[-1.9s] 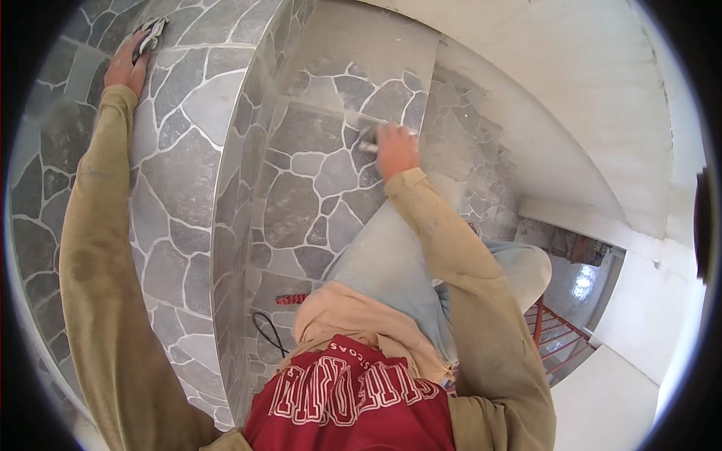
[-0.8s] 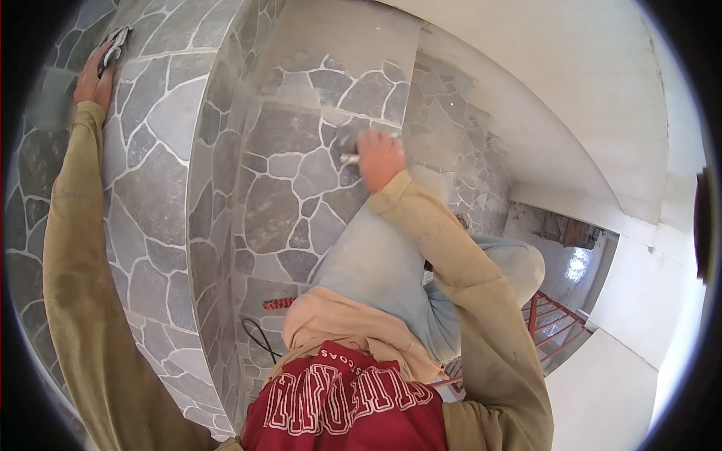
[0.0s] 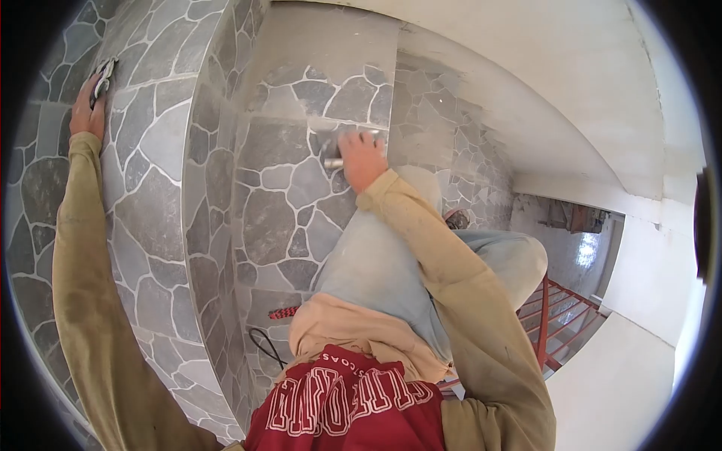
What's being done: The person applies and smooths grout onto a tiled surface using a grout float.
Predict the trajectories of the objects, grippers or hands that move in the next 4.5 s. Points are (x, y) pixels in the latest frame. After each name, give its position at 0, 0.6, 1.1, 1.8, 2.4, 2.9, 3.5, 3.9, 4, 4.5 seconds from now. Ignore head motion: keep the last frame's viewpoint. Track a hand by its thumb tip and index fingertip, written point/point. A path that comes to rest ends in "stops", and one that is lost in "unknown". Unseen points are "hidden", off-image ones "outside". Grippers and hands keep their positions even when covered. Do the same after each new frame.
dark rectangular grout float with pale handle: (349, 151) (386, 95) (371, 101) (369, 102) (337, 111) (306, 108) (307, 116) (298, 98) (305, 83) (277, 102)
right hand: (348, 150)/(345, 139) (386, 105)/(385, 91) (377, 107)/(373, 87) (375, 109)/(372, 91) (345, 115)/(341, 95) (310, 115)/(310, 96) (313, 122)/(311, 100) (302, 99)/(299, 77) (305, 93)/(303, 76) (277, 104)/(276, 81)

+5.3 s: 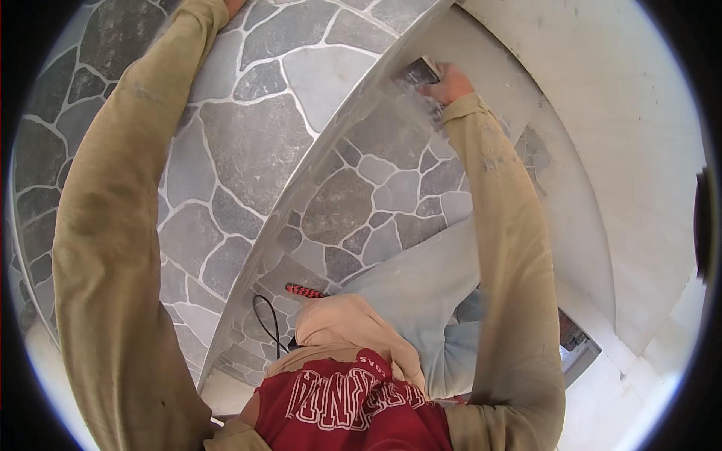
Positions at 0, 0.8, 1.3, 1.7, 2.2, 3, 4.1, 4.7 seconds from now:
dark rectangular grout float with pale handle: (423, 86) (424, 104) (437, 118) (462, 118) (447, 136) (418, 149) (400, 132) (384, 136)
right hand: (418, 95)/(428, 74) (421, 107)/(431, 85) (440, 121)/(450, 100) (451, 123)/(460, 105) (454, 146)/(453, 132) (419, 156)/(422, 143) (401, 140)/(404, 128) (389, 140)/(392, 126)

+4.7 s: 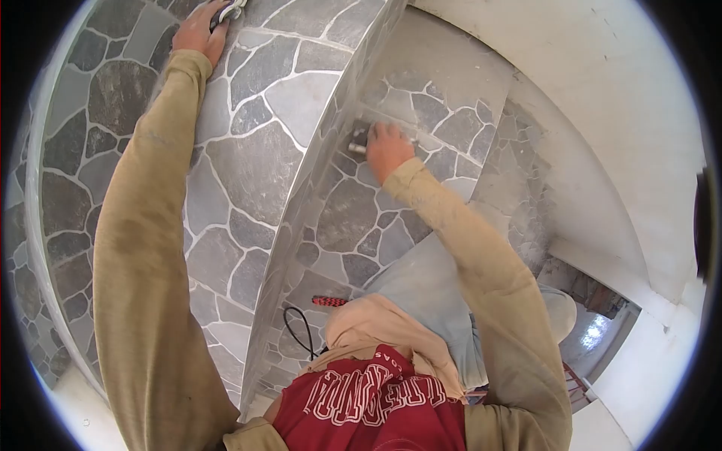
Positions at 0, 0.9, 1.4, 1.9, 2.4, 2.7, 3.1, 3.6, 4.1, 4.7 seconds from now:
dark rectangular grout float with pale handle: (372, 142) (410, 153) (430, 129) (366, 168) (382, 167) (405, 134) (383, 172) (375, 140) (394, 124) (386, 119)
right hand: (376, 144)/(377, 132) (408, 158)/(412, 148) (433, 138)/(436, 122) (372, 162)/(365, 147) (386, 168)/(378, 154) (414, 137)/(414, 128) (385, 172)/(378, 161) (379, 136)/(374, 134) (390, 115)/(400, 118) (386, 103)/(396, 102)

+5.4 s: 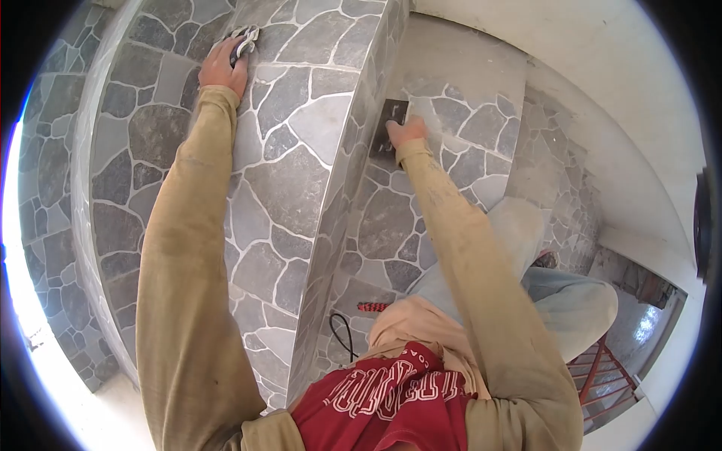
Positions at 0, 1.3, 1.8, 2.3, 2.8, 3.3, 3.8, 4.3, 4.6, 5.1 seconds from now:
dark rectangular grout float with pale handle: (390, 130) (387, 118) (444, 93) (393, 96) (461, 82) (429, 80) (466, 116) (455, 143) (453, 137) (440, 145)
right hand: (395, 124)/(407, 124) (385, 113)/(390, 119) (435, 91)/(442, 91) (396, 85)/(404, 87) (459, 79)/(468, 77) (431, 77)/(436, 67) (477, 120)/(470, 110) (453, 155)/(453, 146) (458, 145)/(458, 139) (438, 158)/(441, 148)

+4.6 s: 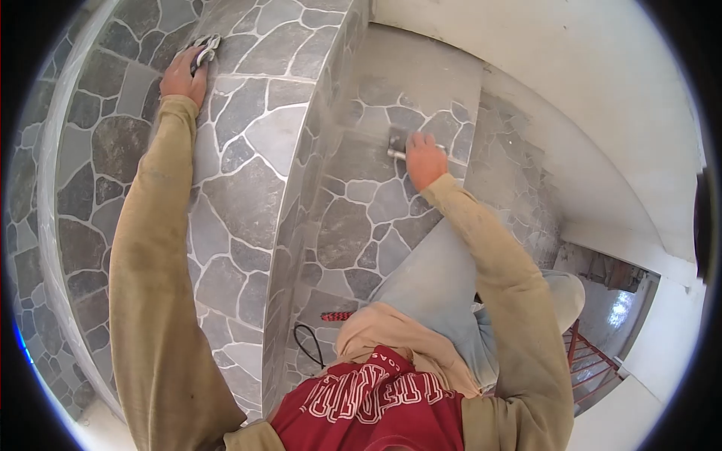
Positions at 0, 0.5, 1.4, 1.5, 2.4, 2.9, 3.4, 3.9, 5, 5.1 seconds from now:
dark rectangular grout float with pale handle: (407, 144) (395, 153) (385, 123) (376, 149) (399, 126) (358, 164) (391, 75) (324, 139) (326, 107) (318, 130)
right hand: (412, 152)/(413, 146) (394, 166)/(395, 156) (385, 133)/(387, 129) (382, 148)/(383, 144) (400, 137)/(398, 124) (356, 166)/(346, 160) (391, 85)/(389, 75) (330, 145)/(332, 130) (325, 124)/(341, 90) (319, 146)/(333, 108)

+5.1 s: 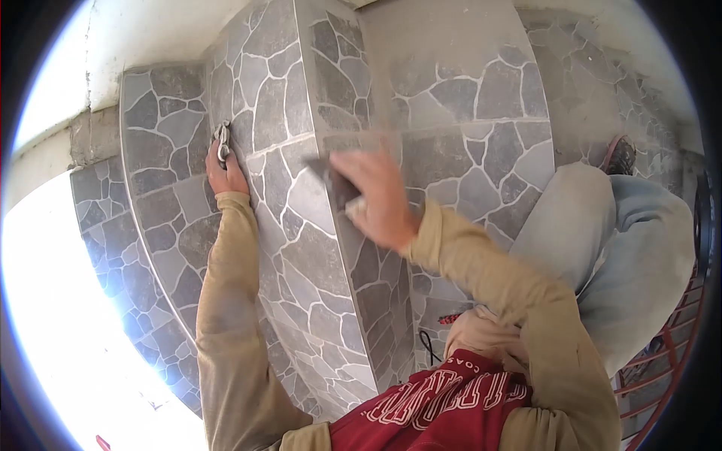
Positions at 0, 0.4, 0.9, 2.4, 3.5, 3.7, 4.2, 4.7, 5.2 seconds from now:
dark rectangular grout float with pale handle: (337, 183) (341, 159) (339, 162) (357, 182) (371, 155) (372, 163) (382, 161) (377, 155) (373, 194)
right hand: (350, 193)/(337, 156) (358, 172)/(346, 139) (352, 188)/(338, 150) (373, 183)/(369, 150) (384, 175)/(383, 142) (387, 177)/(383, 142) (391, 178)/(386, 142) (388, 171)/(383, 138) (382, 195)/(370, 167)

